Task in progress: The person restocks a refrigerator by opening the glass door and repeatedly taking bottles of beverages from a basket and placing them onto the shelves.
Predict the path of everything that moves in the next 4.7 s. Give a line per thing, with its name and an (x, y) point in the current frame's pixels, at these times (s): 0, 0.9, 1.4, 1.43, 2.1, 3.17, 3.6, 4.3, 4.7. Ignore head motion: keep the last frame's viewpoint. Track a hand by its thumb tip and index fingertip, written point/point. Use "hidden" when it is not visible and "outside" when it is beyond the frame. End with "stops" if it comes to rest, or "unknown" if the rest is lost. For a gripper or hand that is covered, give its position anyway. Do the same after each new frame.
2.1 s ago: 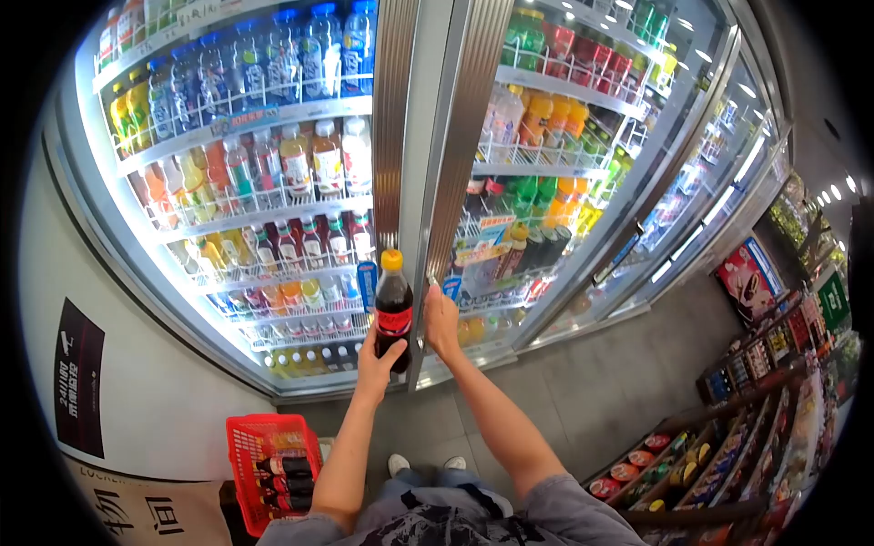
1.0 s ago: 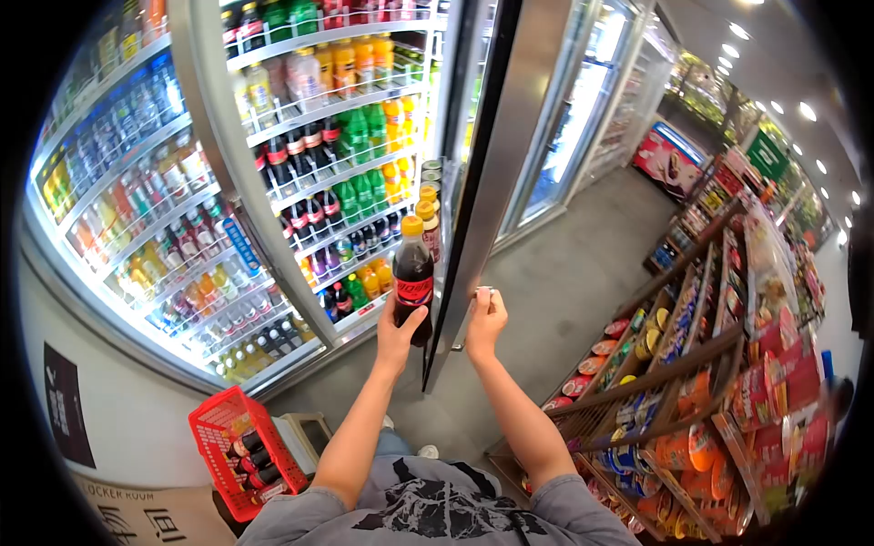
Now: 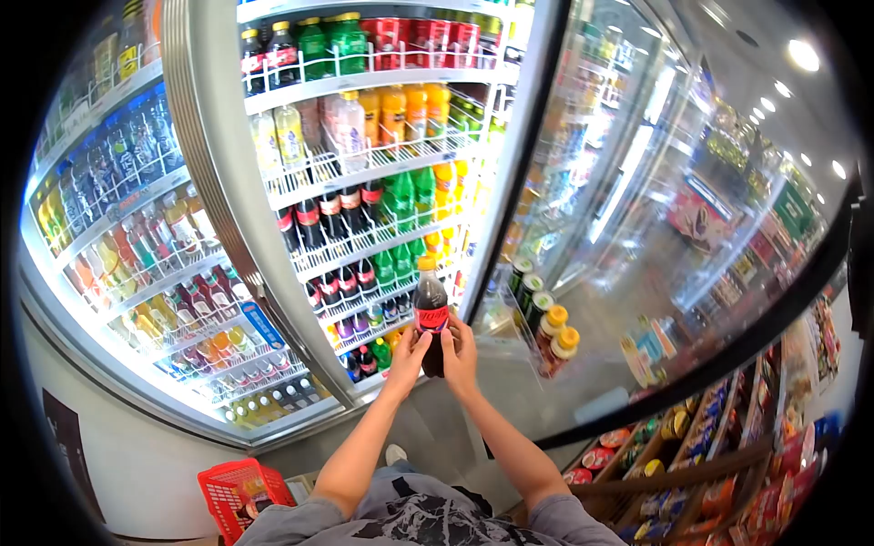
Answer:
cola bottle with red label and yellow cap: (432, 318) (376, 229) (386, 188) (386, 189) (379, 196) (378, 203) (378, 203) (378, 203) hidden
left hand: (428, 333)/(428, 320) (378, 250)/(371, 237) (382, 205)/(376, 189) (382, 205)/(375, 189) (374, 211)/(364, 202) (394, 300)/(392, 283) (364, 372)/(355, 347) (249, 512)/(240, 500) (222, 521)/(216, 512)
right hand: (445, 332)/(450, 316) (387, 246)/(394, 231) (386, 205)/(397, 186) (385, 205)/(396, 186) (378, 210)/(387, 202) (416, 302)/(419, 282) (399, 374)/(392, 357) (263, 460)/(255, 453) (226, 484)/(222, 480)

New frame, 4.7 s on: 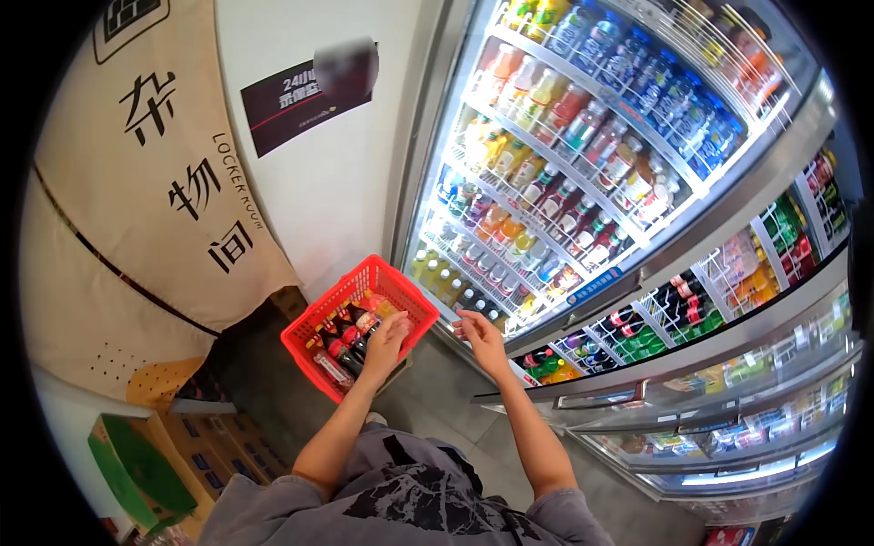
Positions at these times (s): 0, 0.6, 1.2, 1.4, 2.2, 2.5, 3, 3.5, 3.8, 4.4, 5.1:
cola bottle with cream label and yellow cap: (365, 322) (365, 322) (368, 322) (367, 323) (374, 306) (372, 305) (447, 299) (587, 326) (618, 330) (620, 320) (584, 342)
glass refrigerator door: (690, 369) (690, 369) (690, 369) (690, 369) (690, 369) (690, 369) (690, 369) (690, 369) (690, 369) (757, 323) (742, 332)
left hand: (403, 326)/(406, 314) (338, 330)/(337, 322) (377, 340)/(369, 338) (381, 341)/(374, 337) (390, 324)/(379, 320) (388, 326)/(373, 314) (451, 332)/(443, 304) (576, 356)/(575, 328) (608, 358)/(605, 331) (614, 351)/(611, 321) (581, 372)/(576, 344)
right hand: (465, 323)/(459, 314) (392, 303)/(386, 300) (374, 329)/(375, 317) (370, 338)/(377, 318) (379, 320)/(383, 301) (376, 323)/(381, 298) (445, 328)/(458, 298) (576, 348)/(594, 328) (626, 345)/(630, 330) (645, 290)/(631, 304) (635, 317)/(626, 330)

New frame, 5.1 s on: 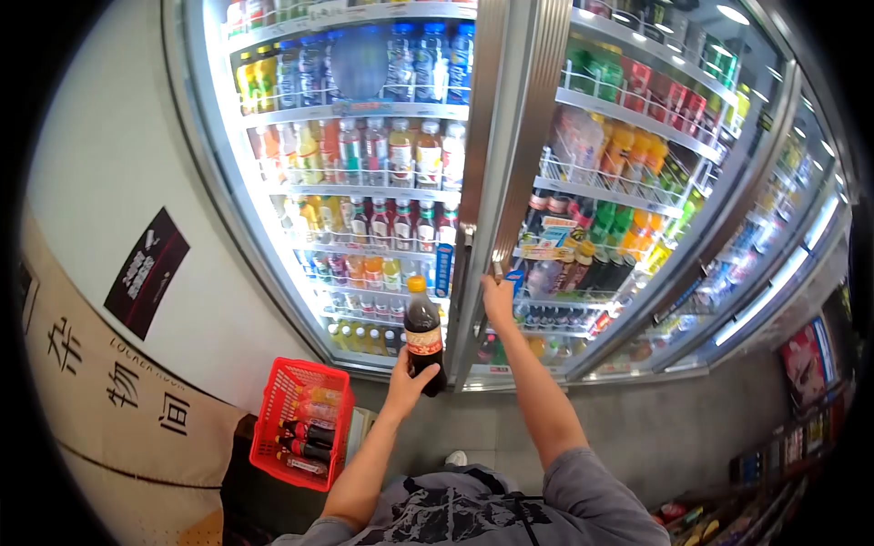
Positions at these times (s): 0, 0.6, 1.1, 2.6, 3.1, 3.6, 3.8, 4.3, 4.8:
cola bottle with cream label and yellow cap: (423, 339) (502, 389) (617, 446) (571, 251) (556, 207) (549, 209) (542, 211) stops
glass refrigerator door: (615, 205) (614, 282) (725, 366) (769, 328) stops
left hand: (437, 366)/(422, 343) (501, 422)/(496, 391) (604, 477)/(610, 446) (574, 268)/(567, 250) (553, 223)/(545, 200) (545, 224)/(539, 202) (540, 225)/(530, 205) (541, 245)/(527, 221) (568, 329)/(571, 317)
right hand: (484, 275)/(485, 292) (557, 402)/(547, 420) (667, 489)/(652, 494) (574, 265)/(584, 245) (557, 217)/(567, 200) (548, 221)/(558, 205) (545, 217)/(556, 203) (551, 239)/(561, 224) (581, 326)/(579, 319)

